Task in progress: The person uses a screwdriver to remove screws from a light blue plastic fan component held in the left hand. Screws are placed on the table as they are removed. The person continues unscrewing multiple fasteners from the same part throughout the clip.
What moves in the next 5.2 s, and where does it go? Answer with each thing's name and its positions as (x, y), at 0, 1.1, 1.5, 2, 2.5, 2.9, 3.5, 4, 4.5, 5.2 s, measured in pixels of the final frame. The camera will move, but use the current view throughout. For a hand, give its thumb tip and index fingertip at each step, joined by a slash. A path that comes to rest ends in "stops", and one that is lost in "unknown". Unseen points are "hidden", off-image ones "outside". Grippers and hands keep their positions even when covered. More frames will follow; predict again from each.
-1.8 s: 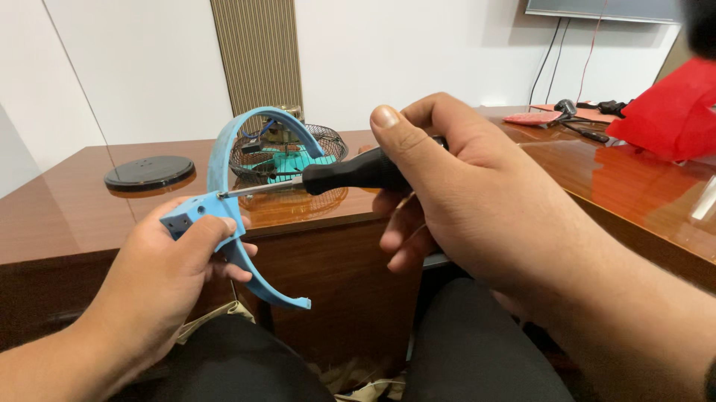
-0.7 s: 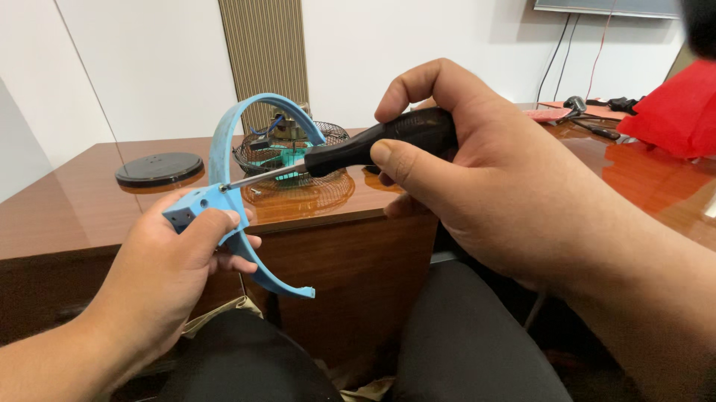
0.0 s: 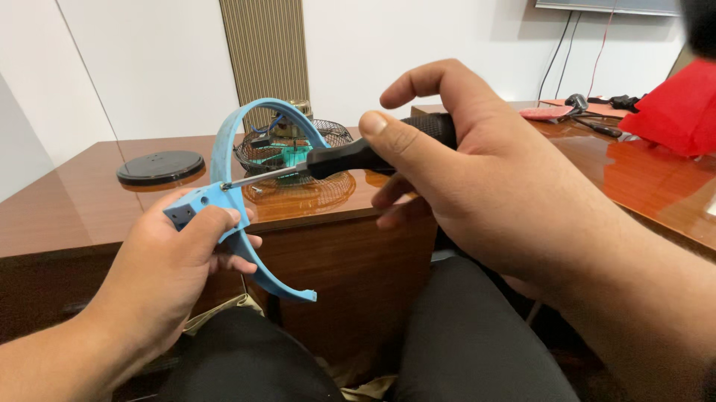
black-handled screwdriver: (343, 159) (341, 150) (328, 158) (347, 163) (342, 164) (342, 160) (349, 163) (337, 160) (366, 160) (347, 169)
left hand: (231, 209)/(244, 214) (226, 206)/(238, 209) (221, 204)/(236, 209) (230, 207)/(243, 203) (225, 205)/(237, 207) (229, 207)/(241, 209) (232, 211)/(243, 212) (230, 207)/(242, 209) (245, 217)/(252, 217) (231, 205)/(243, 210)
right hand: (373, 126)/(376, 113) (386, 139)/(395, 87) (390, 185)/(351, 132) (391, 122)/(379, 144) (381, 163)/(366, 156) (377, 164)/(362, 133) (396, 133)/(380, 110) (392, 167)/(360, 111) (435, 98)/(409, 82) (403, 168)/(384, 102)

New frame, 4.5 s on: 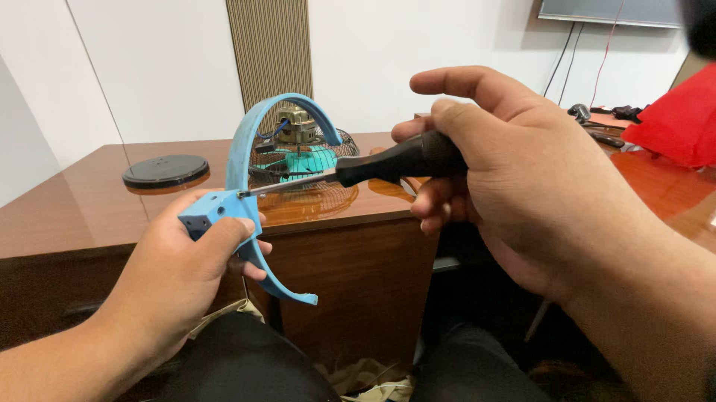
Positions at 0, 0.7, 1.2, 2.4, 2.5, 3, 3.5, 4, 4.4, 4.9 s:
black-handled screwdriver: (369, 166) (351, 175) (350, 181) (340, 159) (344, 155) (358, 173) (353, 175) (352, 173) (350, 171) (353, 186)
left hand: (248, 221)/(255, 222) (235, 210)/(247, 214) (236, 211)/(248, 213) (238, 214)/(248, 217) (247, 219)/(253, 223) stops
right hand: (439, 107)/(413, 91) (406, 175)/(389, 111) (402, 119)/(378, 126) (400, 175)/(366, 124) (409, 167)/(374, 112) (410, 121)/(386, 96) (405, 158)/(380, 102) (403, 174)/(378, 114) (401, 181)/(377, 112) (392, 141)/(382, 128)

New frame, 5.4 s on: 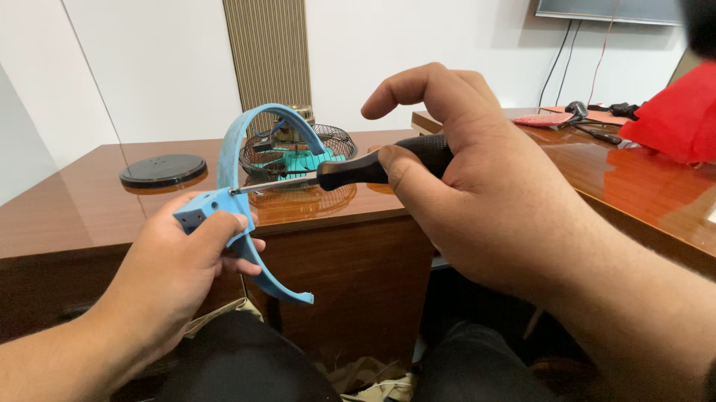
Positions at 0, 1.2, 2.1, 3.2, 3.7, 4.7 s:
black-handled screwdriver: (351, 171) (353, 173) (359, 182) (348, 166) (351, 191) (352, 168)
right hand: (391, 162)/(377, 115) (410, 161)/(385, 124) (394, 142)/(392, 130) (387, 180)/(362, 104) (391, 118)/(390, 160) (405, 111)/(391, 130)

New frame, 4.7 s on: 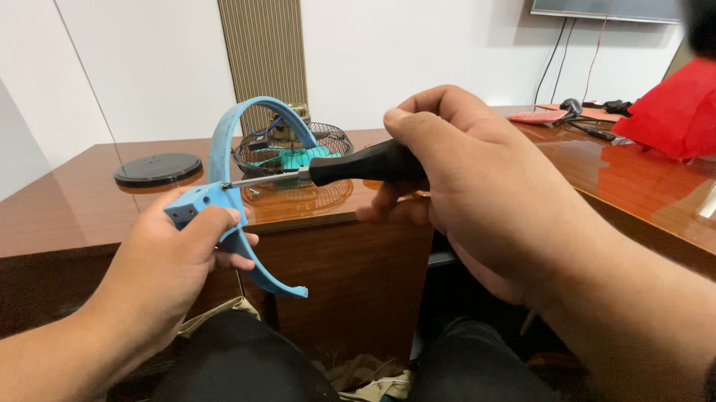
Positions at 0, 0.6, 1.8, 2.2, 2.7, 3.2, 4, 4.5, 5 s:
black-handled screwdriver: (345, 166) (343, 171) (343, 179) (338, 177) (336, 163) (344, 174) (330, 166) (358, 168) (349, 174)
right hand: (396, 110)/(383, 129) (363, 140)/(382, 161) (376, 130)/(389, 175) (360, 155)/(368, 165) (368, 179)/(357, 125) (406, 120)/(378, 172) (359, 177)/(352, 123) (392, 110)/(385, 140) (374, 144)/(392, 163)

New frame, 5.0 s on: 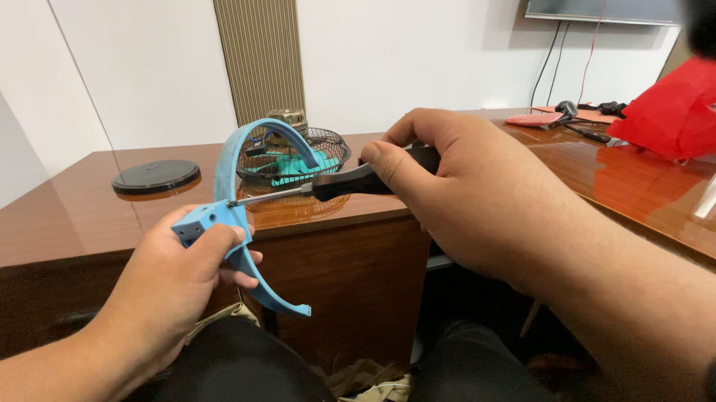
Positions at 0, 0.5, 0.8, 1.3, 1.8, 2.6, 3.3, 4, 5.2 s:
light blue plastic fan bracket: (230, 217) (228, 212) (229, 211) (230, 213) (230, 213) (230, 214) (217, 210) (230, 213) (223, 214)
black-handled screwdriver: (343, 182) (335, 170) (329, 165) (346, 175) (340, 175) (351, 185) (332, 199) (342, 177) (337, 203)
left hand: (236, 228)/(247, 231) (236, 217)/(246, 226) (235, 220)/(243, 227) (241, 222)/(247, 227) (240, 221)/(247, 227) (237, 223)/(245, 227) (224, 215)/(237, 222) (236, 226)/(247, 233) (229, 224)/(240, 235)
right hand: (367, 152)/(387, 171) (356, 177)/(354, 140) (364, 182)/(347, 144) (393, 128)/(365, 121) (382, 167)/(348, 111) (422, 99)/(387, 178) (349, 228)/(393, 212) (383, 194)/(365, 152) (370, 228)/(341, 194)

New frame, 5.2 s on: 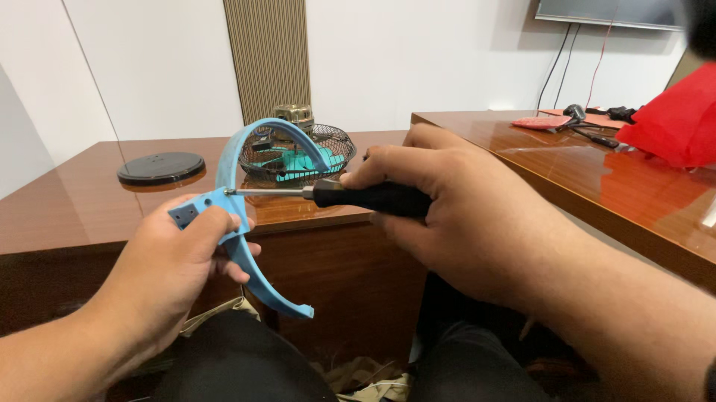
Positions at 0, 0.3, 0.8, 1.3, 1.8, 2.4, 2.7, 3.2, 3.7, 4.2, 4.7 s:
light blue plastic fan bracket: (228, 204) (240, 210) (229, 203) (233, 207) (249, 216) (246, 218) (232, 207) (244, 217) (241, 217) (241, 218) (233, 213)
black-handled screwdriver: (345, 195) (362, 181) (350, 191) (344, 196) (367, 169) (360, 179) (341, 183) (359, 166) (361, 188) (355, 190) (340, 175)
left hand: (234, 215)/(244, 226) (245, 226)/(254, 233) (233, 215)/(242, 226) (238, 220)/(249, 228) (251, 231)/(260, 235) (249, 234)/(259, 240) (237, 218)/(248, 230) (247, 231)/(257, 239) (249, 229)/(256, 241) (248, 225)/(254, 241) (242, 218)/(248, 232)
right hand: (377, 222)/(349, 186) (388, 167)/(398, 158) (383, 152)/(389, 193) (363, 229)/(351, 198) (448, 61)/(414, 122) (388, 148)/(406, 170) (373, 194)/(386, 175) (386, 161)/(393, 112) (403, 147)/(396, 174) (386, 159)/(382, 179) (379, 187)/(369, 150)

